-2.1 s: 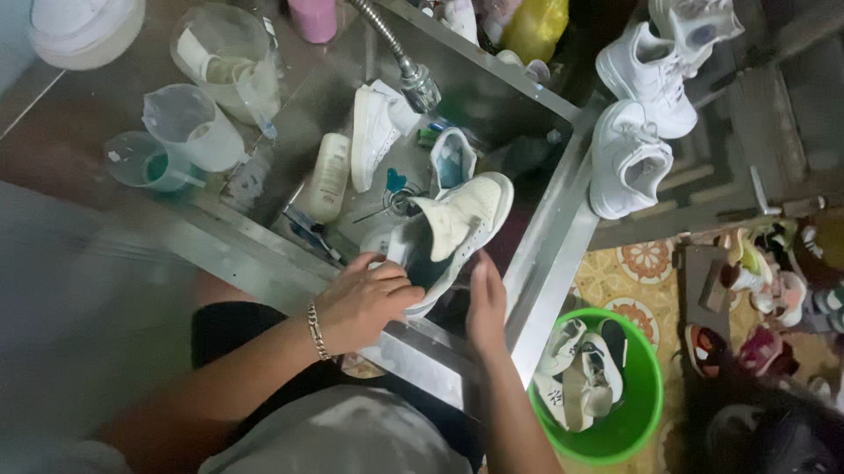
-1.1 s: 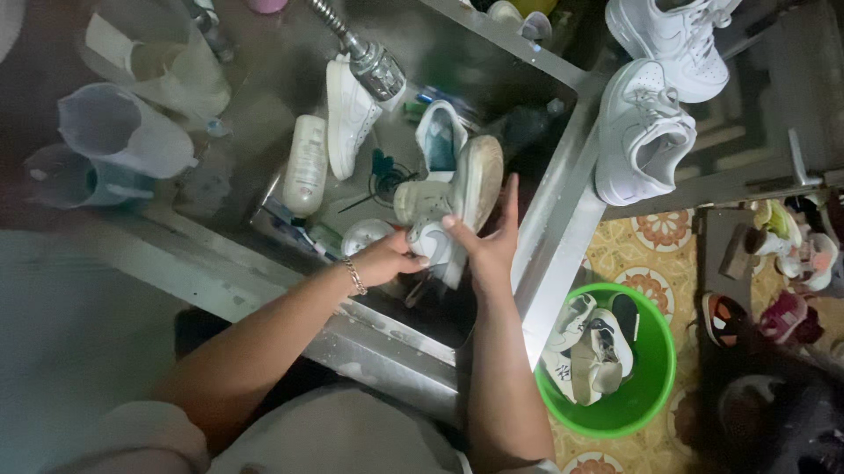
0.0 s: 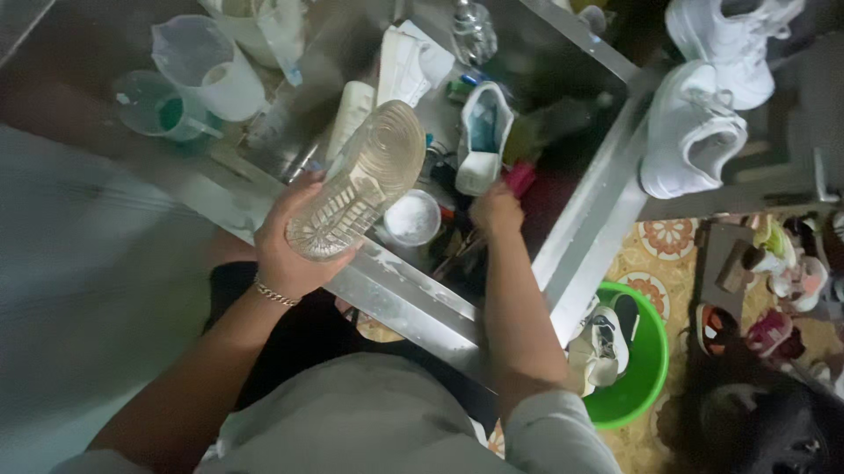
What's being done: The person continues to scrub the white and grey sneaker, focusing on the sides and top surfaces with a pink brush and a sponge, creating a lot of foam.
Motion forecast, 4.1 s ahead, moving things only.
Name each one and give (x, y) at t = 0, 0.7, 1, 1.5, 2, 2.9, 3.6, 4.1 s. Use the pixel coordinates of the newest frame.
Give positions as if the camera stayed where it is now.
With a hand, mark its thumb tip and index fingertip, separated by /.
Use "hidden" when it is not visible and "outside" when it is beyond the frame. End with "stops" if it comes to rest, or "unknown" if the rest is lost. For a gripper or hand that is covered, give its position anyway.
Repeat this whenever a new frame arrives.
white and grey sneaker: (359, 180) (342, 165) (344, 166) (345, 175) (375, 227) (377, 309) (388, 299) (378, 309)
pink scrub brush: (520, 179) (526, 170) (439, 202) (415, 217) (504, 217) (414, 275) (448, 221) (418, 262)
left hand: (361, 238)/(324, 187) (348, 219)/(311, 170) (354, 219)/(316, 171) (353, 222)/(316, 175) (360, 277)/(345, 212) (360, 353)/(365, 284) (359, 349)/(367, 280) (357, 349)/(359, 292)
right hand: (472, 189)/(495, 184) (528, 168)/(536, 167) (432, 195)/(454, 183) (404, 223)/(409, 219) (530, 214)/(511, 229) (401, 257)/(425, 281) (434, 223)/(454, 239) (403, 255)/(425, 276)

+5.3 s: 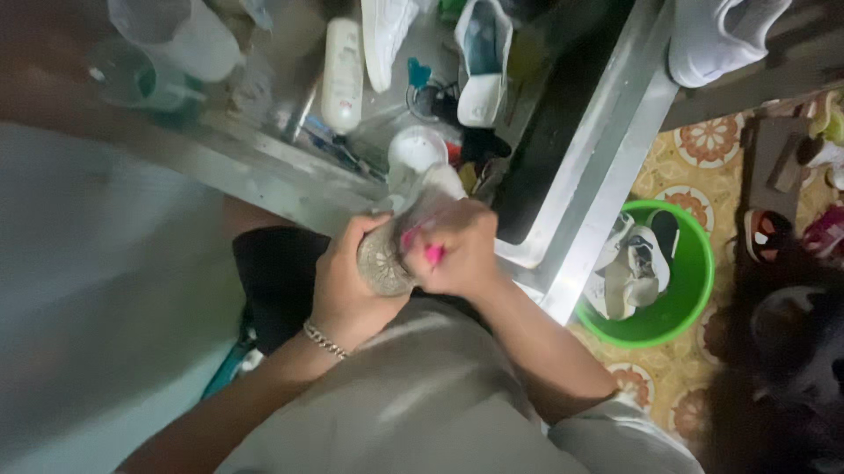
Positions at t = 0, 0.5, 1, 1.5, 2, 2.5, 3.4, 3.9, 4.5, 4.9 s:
white and grey sneaker: (402, 234) (415, 237) (417, 232) (423, 224) (422, 234) (419, 226) (418, 236) (421, 219) (414, 246) (404, 246)
pink scrub brush: (422, 245) (458, 226) (469, 222) (412, 268) (465, 217) (422, 253) (451, 229) (415, 244) (447, 213) (426, 242)
left hand: (405, 288)/(389, 221) (410, 288)/(392, 226) (420, 284)/(396, 217) (424, 298)/(393, 222) (426, 303)/(398, 224) (432, 290)/(398, 216) (424, 296)/(402, 226) (410, 275)/(406, 223) (413, 263)/(405, 229) (412, 267)/(405, 231)
right hand: (430, 221)/(457, 237) (449, 220)/(472, 246) (454, 219)/(476, 246) (394, 281)/(420, 301) (451, 225)/(474, 247) (405, 259)/(429, 277) (435, 246)/(464, 269) (393, 245)/(428, 268) (429, 205)/(448, 240) (415, 232)/(446, 260)

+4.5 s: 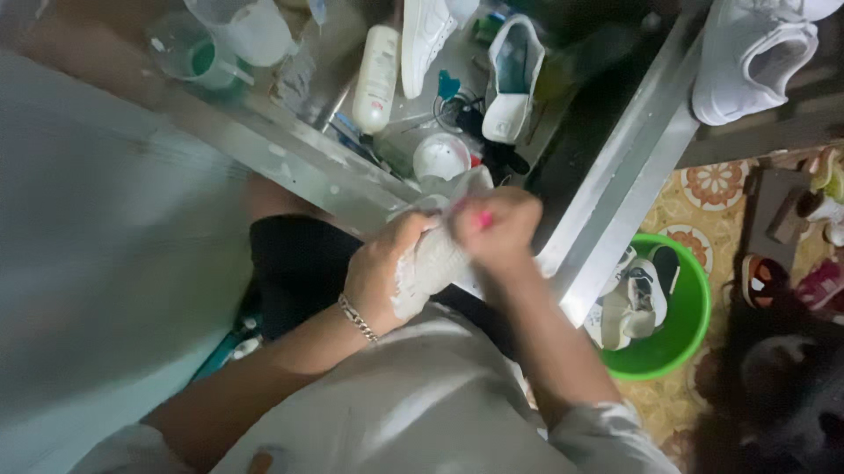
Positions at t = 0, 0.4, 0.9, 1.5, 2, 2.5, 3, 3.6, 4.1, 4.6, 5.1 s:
white and grey sneaker: (435, 244) (426, 242) (432, 246) (401, 262) (395, 266) (379, 270) (394, 256) (396, 254) (393, 249) (391, 246) (385, 251)
pink scrub brush: (472, 215) (450, 239) (459, 229) (437, 247) (476, 173) (413, 236) (474, 168) (475, 199) (468, 210) (445, 239) (452, 236)
left hand: (432, 260)/(428, 225) (431, 263)/(429, 228) (437, 262)/(428, 227) (405, 287)/(398, 240) (381, 305)/(368, 251) (376, 302)/(363, 247) (378, 300)/(363, 241) (376, 298)/(357, 248) (377, 279)/(357, 235) (379, 292)/(361, 235) (348, 253)/(359, 233)
right hand: (456, 205)/(470, 240) (441, 229)/(467, 259) (443, 228)/(465, 258) (430, 246)/(454, 274) (454, 183)/(474, 202) (420, 214)/(444, 232) (450, 175)/(475, 198) (458, 202)/(481, 221) (476, 194)/(494, 217) (431, 236)/(462, 258) (450, 225)/(470, 244)

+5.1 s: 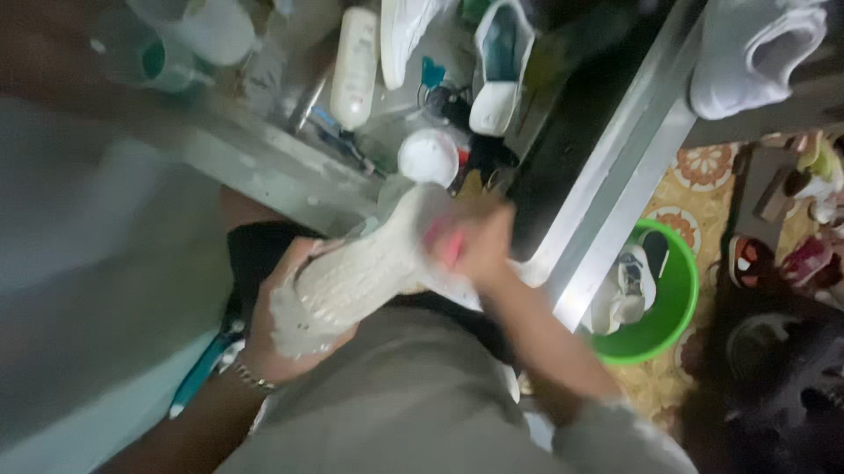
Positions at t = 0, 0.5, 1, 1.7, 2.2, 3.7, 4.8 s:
white and grey sneaker: (373, 261) (389, 255) (372, 267) (349, 208) (358, 212) (418, 214) (401, 203)
pink scrub brush: (444, 240) (473, 199) (418, 218) (446, 150) (466, 142) (421, 238) (454, 205)
left hand: (333, 265)/(345, 243) (377, 296)/(351, 244) (377, 301)/(351, 245) (345, 256)/(303, 204) (359, 257)/(326, 199) (408, 240)/(397, 202) (397, 218)/(384, 184)
right hand: (441, 229)/(463, 249) (454, 199)/(480, 218) (423, 176)/(442, 193) (463, 130)/(453, 137) (459, 125)/(461, 146) (413, 237)/(436, 274) (447, 191)/(467, 219)

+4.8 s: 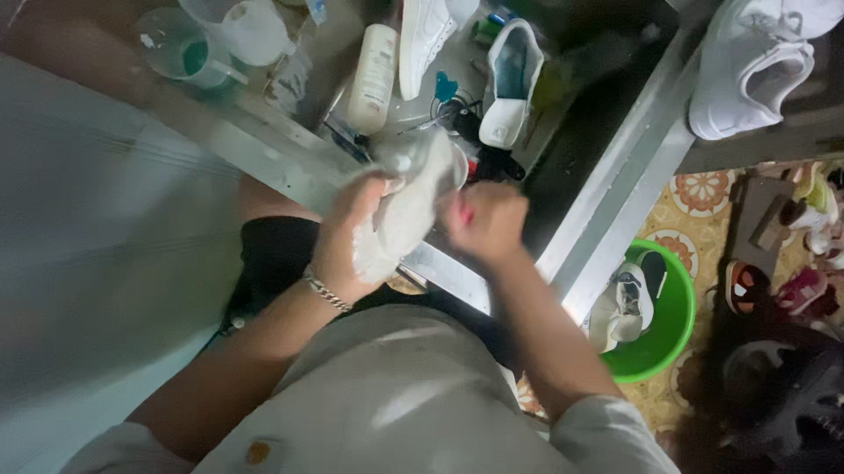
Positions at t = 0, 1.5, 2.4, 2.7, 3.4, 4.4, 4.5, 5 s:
white and grey sneaker: (411, 204) (410, 153) (420, 240) (413, 245) (374, 238) (368, 225) (366, 208) (389, 205)
pink scrub brush: (459, 211) (478, 201) (485, 215) (490, 212) (472, 186) (503, 181) (505, 186) (460, 190)
left hand: (406, 219)/(396, 185) (445, 242)/(429, 172) (413, 268)/(409, 228) (403, 270)/(390, 254) (356, 236)/(336, 224) (323, 219)/(318, 197) (306, 199)/(315, 172) (430, 228)/(414, 172)
right hand: (453, 197)/(471, 225) (465, 192)/(479, 224) (463, 223)/(484, 246) (468, 221)/(490, 241) (459, 185)/(475, 208) (501, 170)/(514, 193) (512, 173)/(516, 198) (471, 181)/(470, 206)

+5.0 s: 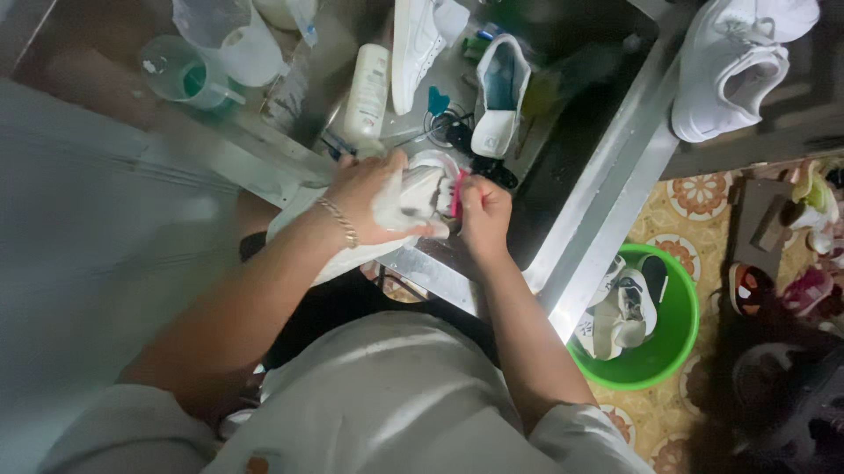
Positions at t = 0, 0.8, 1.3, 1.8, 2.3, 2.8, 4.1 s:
white and grey sneaker: (382, 211) (454, 246) (473, 233) (466, 214) (425, 207) (393, 233) (363, 220)
pink scrub brush: (452, 195) (529, 241) (575, 212) (537, 214) (454, 243) (454, 210) (435, 204)
left hand: (423, 232)/(406, 178) (465, 264)/(479, 242) (509, 246)/(521, 209) (495, 241)/(502, 209) (430, 271)/(425, 260) (384, 296)/(373, 291) (334, 293)/(367, 262)
right hand: (462, 186)/(462, 210) (519, 236)/(522, 270) (586, 200)/(585, 240) (515, 223)/(527, 252) (446, 255)/(472, 281) (441, 214)/(469, 239) (414, 209)/(442, 224)

